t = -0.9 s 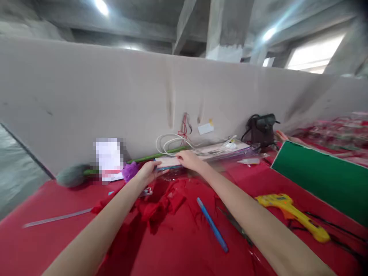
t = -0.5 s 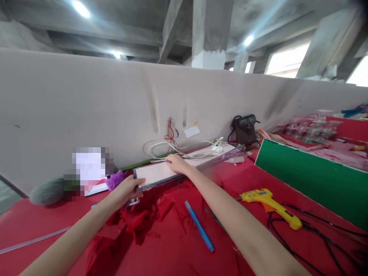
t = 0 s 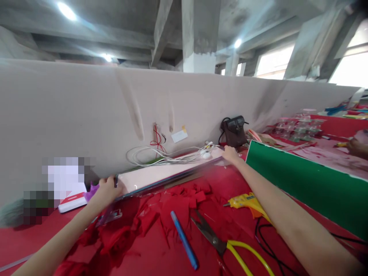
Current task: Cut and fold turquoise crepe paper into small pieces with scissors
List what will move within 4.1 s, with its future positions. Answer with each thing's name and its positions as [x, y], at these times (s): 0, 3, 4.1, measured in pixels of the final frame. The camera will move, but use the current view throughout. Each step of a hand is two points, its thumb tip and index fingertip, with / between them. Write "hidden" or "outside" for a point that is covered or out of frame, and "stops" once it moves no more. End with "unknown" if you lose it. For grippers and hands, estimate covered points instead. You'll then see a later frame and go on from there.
plastic pack of crepe paper: [171, 171] outside outside
left hand: [123, 182]/[123, 176] outside outside
right hand: [218, 152]/[220, 148] [258, 232]/[241, 220] outside

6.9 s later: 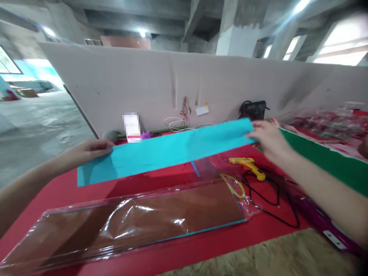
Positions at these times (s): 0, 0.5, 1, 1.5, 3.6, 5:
plastic pack of crepe paper: [132, 224] [156, 217] [171, 194] [198, 134] [195, 134] [194, 134]
turquoise crepe paper sheet: [170, 151] [181, 176] stops
white power cord: [181, 125] [181, 125] [181, 125] [181, 125] [184, 126] [190, 130]
right hand: [247, 129]/[244, 128] [222, 196]/[221, 180] [236, 165]/[239, 161] [215, 143]/[206, 132] [208, 127]/[208, 126] [211, 126]/[211, 124]

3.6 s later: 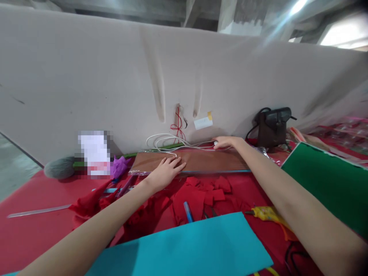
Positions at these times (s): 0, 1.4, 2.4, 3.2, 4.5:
turquoise crepe paper sheet: [173, 251] [173, 251] [130, 258] [137, 252] outside
white power cord: [179, 143] [188, 149] [192, 154] stops
left hand: [172, 171]/[186, 164] [182, 166]/[185, 156] outside outside outside
right hand: [212, 145]/[212, 142] [217, 144]/[216, 140] [167, 241]/[168, 227] [152, 240]/[154, 225] outside/[129, 270]

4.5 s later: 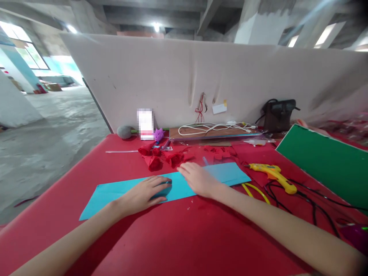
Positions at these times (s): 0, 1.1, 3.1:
turquoise crepe paper sheet: [170, 186] [174, 188] [163, 160]
left hand: [165, 197]/[172, 186] [127, 196]/[117, 205] [78, 176]/[98, 161]
right hand: [184, 178]/[178, 172] [184, 195]/[176, 182] [189, 159]/[186, 156]

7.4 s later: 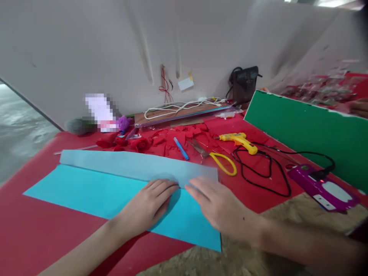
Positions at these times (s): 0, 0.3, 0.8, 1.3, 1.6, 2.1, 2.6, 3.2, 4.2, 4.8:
turquoise crepe paper sheet: [129, 192] [134, 194] [122, 206] [127, 205] stops
scissors with red and yellow handles: [211, 157] [211, 157] [211, 157] [211, 157] [208, 155] [229, 139] [238, 152] [220, 157] [247, 164] [251, 160]
left hand: [169, 200]/[180, 190] [154, 198]/[166, 186] [133, 199]/[145, 188] [187, 174]/[187, 173] [184, 175]/[183, 175] [188, 175]/[188, 176] [197, 145]/[194, 138] [207, 143]/[203, 144] [218, 160]/[216, 165] [202, 144]/[201, 141]
right hand: [201, 197]/[187, 184] [194, 217]/[183, 197] [193, 231]/[178, 210] [213, 171]/[212, 159] [214, 169]/[211, 158] [223, 146]/[220, 150] [248, 161]/[229, 161] [219, 164]/[208, 169] [252, 174]/[237, 173] [254, 172]/[240, 171]

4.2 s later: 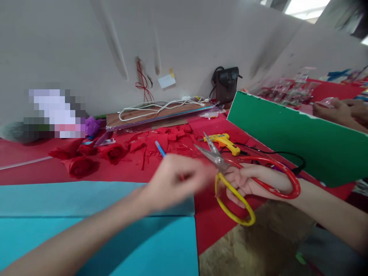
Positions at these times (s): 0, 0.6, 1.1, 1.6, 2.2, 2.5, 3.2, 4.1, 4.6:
turquoise crepe paper sheet: [98, 236] [98, 236] [98, 236] [98, 236] [98, 236] [98, 236] [84, 238] [60, 259] [20, 268]
scissors with red and yellow handles: [231, 173] [236, 169] [265, 221] [243, 179] [241, 177] [240, 188] [235, 222] [235, 224] [209, 235]
left hand: [201, 173]/[199, 176] [186, 150]/[184, 146] [173, 197]/[174, 187] [185, 176]/[188, 165] [181, 151]/[181, 151] [178, 180]/[179, 178] [163, 205]/[168, 199] outside/[173, 255] outside/[124, 268]
right hand: [237, 183]/[221, 183] [239, 181]/[225, 181] [278, 230]/[283, 249] [245, 177]/[249, 203] [244, 172]/[243, 194] unknown

